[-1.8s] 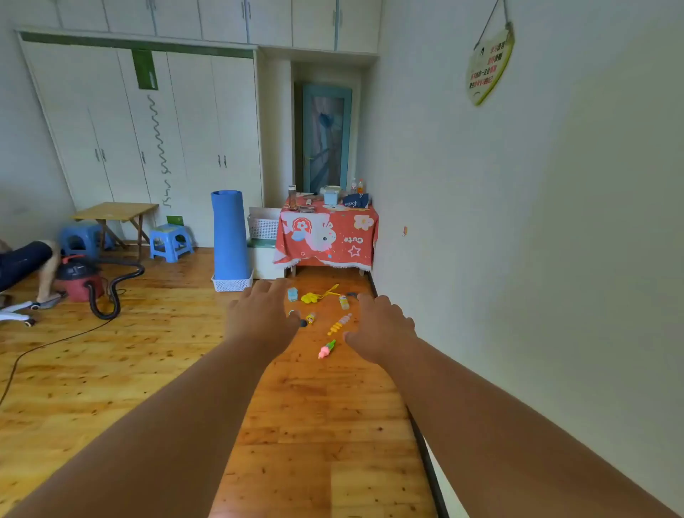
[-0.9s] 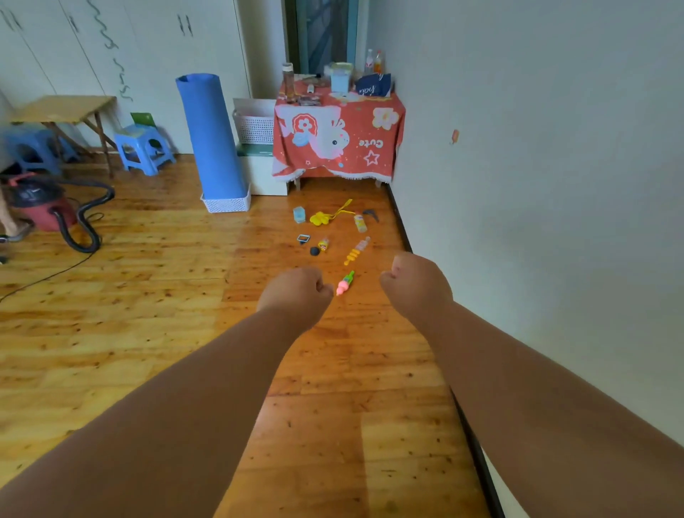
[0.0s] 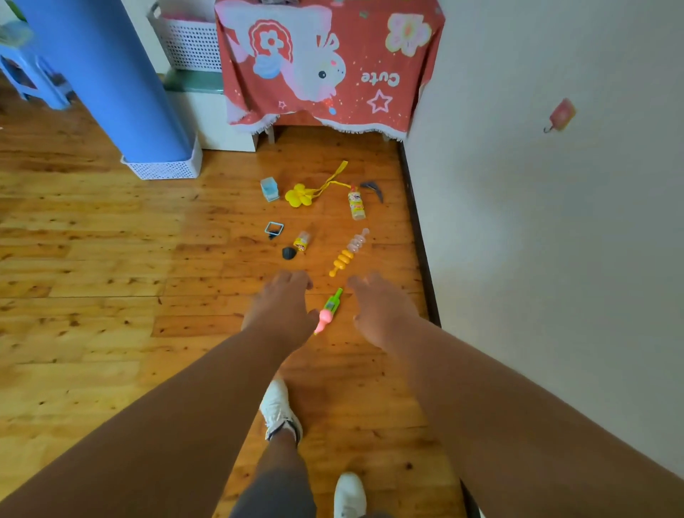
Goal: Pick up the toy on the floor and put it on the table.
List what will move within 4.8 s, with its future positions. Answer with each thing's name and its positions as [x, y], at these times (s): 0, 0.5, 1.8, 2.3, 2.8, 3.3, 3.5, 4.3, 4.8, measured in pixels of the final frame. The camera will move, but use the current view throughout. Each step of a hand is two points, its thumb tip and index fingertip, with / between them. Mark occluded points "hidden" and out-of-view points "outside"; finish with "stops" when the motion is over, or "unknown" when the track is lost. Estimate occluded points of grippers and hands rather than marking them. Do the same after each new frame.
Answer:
pink and green toy gun: [328, 311] [328, 311] [319, 284] [315, 275] [314, 280] [316, 269] [316, 255] [334, 18] outside
orange and clear rice ball shaker: [348, 252] [348, 252] [348, 252] [348, 255] [342, 263] [336, 256] [339, 242] [356, 27] outside
left hand: [317, 309]/[310, 285] [318, 259]/[311, 245] [318, 272]/[311, 271] [315, 265]/[309, 264] [314, 271]/[309, 269] [317, 260]/[312, 258] [316, 248]/[311, 245] [335, 17]/[333, 7] outside
right hand: [355, 316]/[348, 280] [336, 260]/[325, 241] [337, 271]/[334, 263] [335, 273]/[337, 268] [341, 271]/[343, 264] [337, 264]/[335, 258] [339, 252]/[335, 244] [350, 8]/outside outside

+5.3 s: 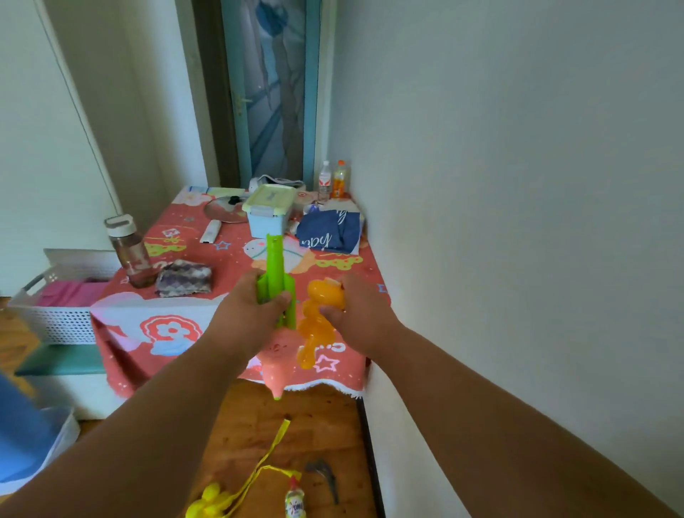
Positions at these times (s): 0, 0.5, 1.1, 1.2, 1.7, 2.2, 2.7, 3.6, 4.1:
pink and green toy gun: [278, 320] [252, 279] [259, 244] [262, 245] [318, 266] [316, 268] [315, 262] stops
orange and clear rice ball shaker: [317, 318] [313, 266] [306, 240] [311, 240] [354, 265] [347, 269] [341, 261] stops
left hand: [288, 290]/[280, 280] [245, 263]/[248, 261] [260, 236]/[262, 235] [263, 234]/[265, 234] [320, 253]/[316, 253] [315, 254]/[309, 257] [283, 258]/[283, 251] [275, 467]/[264, 436] [304, 504]/[286, 487]
right hand: [321, 305]/[332, 287] [324, 244]/[321, 249] [306, 228]/[302, 230] [310, 231]/[308, 231] [354, 254]/[354, 256] [350, 257]/[356, 256] [318, 258]/[325, 251] [300, 475]/[311, 423] [313, 492]/[316, 465]

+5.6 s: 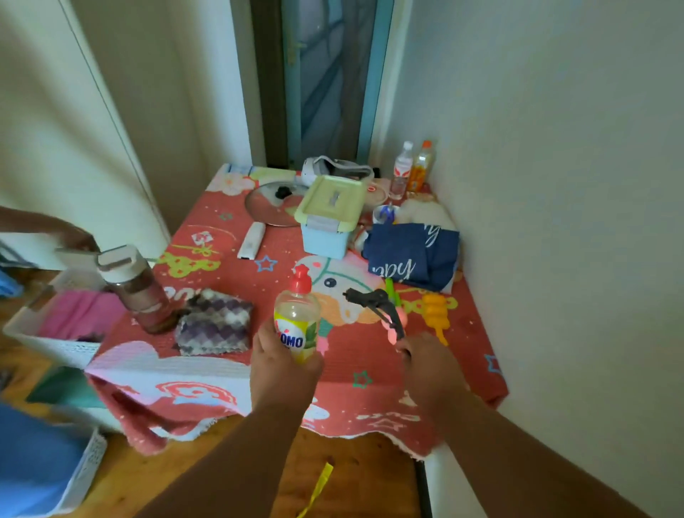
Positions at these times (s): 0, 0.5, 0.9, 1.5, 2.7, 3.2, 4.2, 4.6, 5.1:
dish soap bottle with red cap: [296, 320] [327, 281] [351, 273] stops
dark gray plastic clip: [378, 305] [346, 262] [334, 264] [326, 266] stops
black ribbed cap: outside outside outside outside outside outside outside outside [313, 380]
small clear jar with yellow lid: outside outside outside outside outside outside outside outside [388, 372]
left hand: [318, 357]/[282, 329] [350, 294]/[320, 283] [371, 282]/[338, 270] [336, 315]/[311, 299] outside outside outside outside [310, 382]/[304, 371]
right hand: [408, 355]/[395, 349] [380, 267]/[367, 269] [368, 265]/[360, 270] [374, 297]/[372, 290] outside outside outside outside [367, 394]/[395, 360]

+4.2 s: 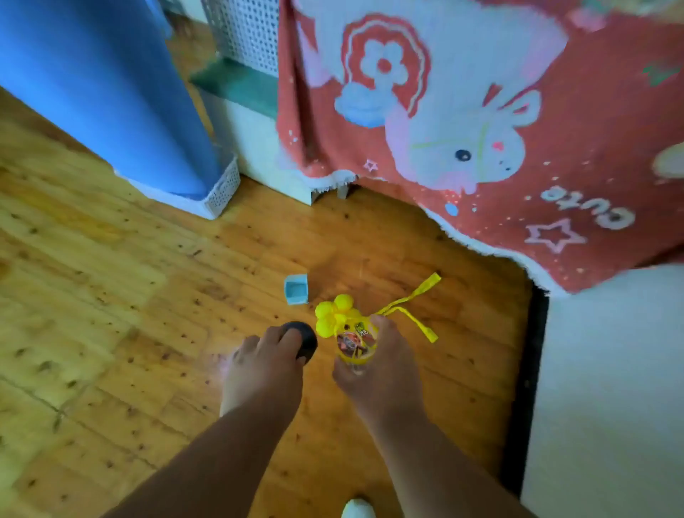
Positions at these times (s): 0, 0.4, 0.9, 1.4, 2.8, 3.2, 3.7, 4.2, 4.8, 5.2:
black ribbed cap: [300, 340] [582, 18] outside outside hidden hidden hidden hidden hidden outside
small clear jar with yellow lid: [356, 342] outside outside outside hidden hidden hidden hidden hidden outside
light blue square frame: [273, 353] [273, 353] [273, 353] [273, 353] [273, 353] [273, 353] [284, 318] hidden hidden hidden
small black buckle: hidden hidden hidden hidden hidden hidden hidden [283, 369] [332, 316] [397, 246]
yellow plush flower with ribbons: [337, 316] [337, 316] [337, 316] [337, 316] [337, 316] [340, 304] [336, 284] [326, 361] [328, 327] [378, 250]
left hand: [299, 355]/[296, 345] [606, 33]/[582, 16] outside outside [294, 321]/[274, 299] [297, 356]/[277, 333] [273, 321]/[278, 317] [269, 355]/[268, 345] [281, 355]/[276, 349] [320, 264]/[319, 250]
right hand: [334, 363]/[367, 318] outside outside outside [336, 305]/[328, 268] [336, 329]/[327, 314] [340, 292]/[332, 276] [308, 354]/[300, 342] [313, 319]/[310, 305] [371, 247]/[376, 245]

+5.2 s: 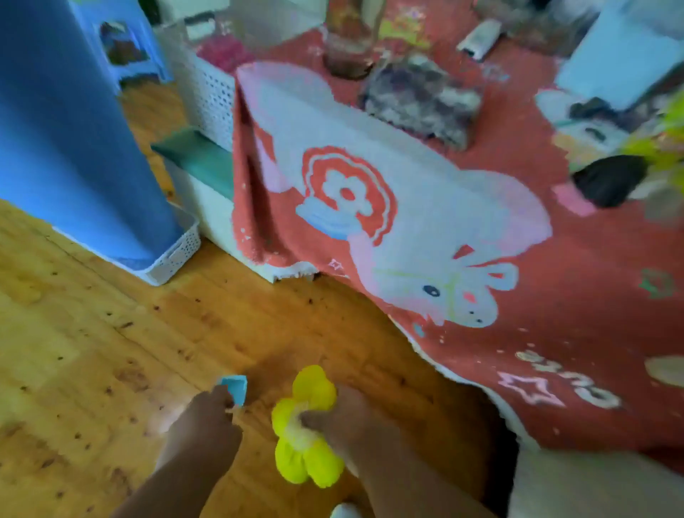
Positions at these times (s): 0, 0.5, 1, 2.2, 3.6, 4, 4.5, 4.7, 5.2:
light blue square frame: hidden hidden hidden outside [595, 75] [580, 108] [587, 112] stops
small black buckle: [333, 469] outside hidden outside outside outside hidden hidden hidden
yellow plush flower with ribbons: [306, 427] hidden hidden outside outside stops

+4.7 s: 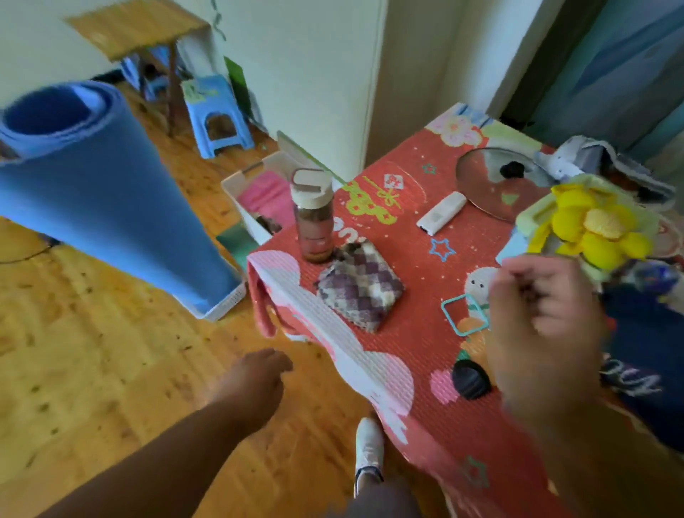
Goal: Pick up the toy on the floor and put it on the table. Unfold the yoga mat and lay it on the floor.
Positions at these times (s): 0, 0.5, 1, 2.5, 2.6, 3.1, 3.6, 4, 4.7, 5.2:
small light blue container: hidden [237, 421] [237, 421] [470, 417] [478, 422] [501, 438] [505, 436] hidden hidden hidden
left hand: [272, 379]/[293, 368] [106, 507]/[116, 479] [207, 454]/[206, 432] [455, 417]/[441, 403] [457, 417]/[444, 407] [456, 423]/[458, 425] [479, 409]/[483, 402] [306, 285]/[312, 286] outside outside
right hand: [506, 272]/[503, 267] [182, 447]/[190, 430] [236, 444]/[237, 427] [477, 453]/[482, 454] [485, 458]/[490, 461] [515, 475]/[509, 462] [510, 442]/[538, 442] [310, 283]/[309, 287] outside/[9, 154] [62, 110]/[103, 76]

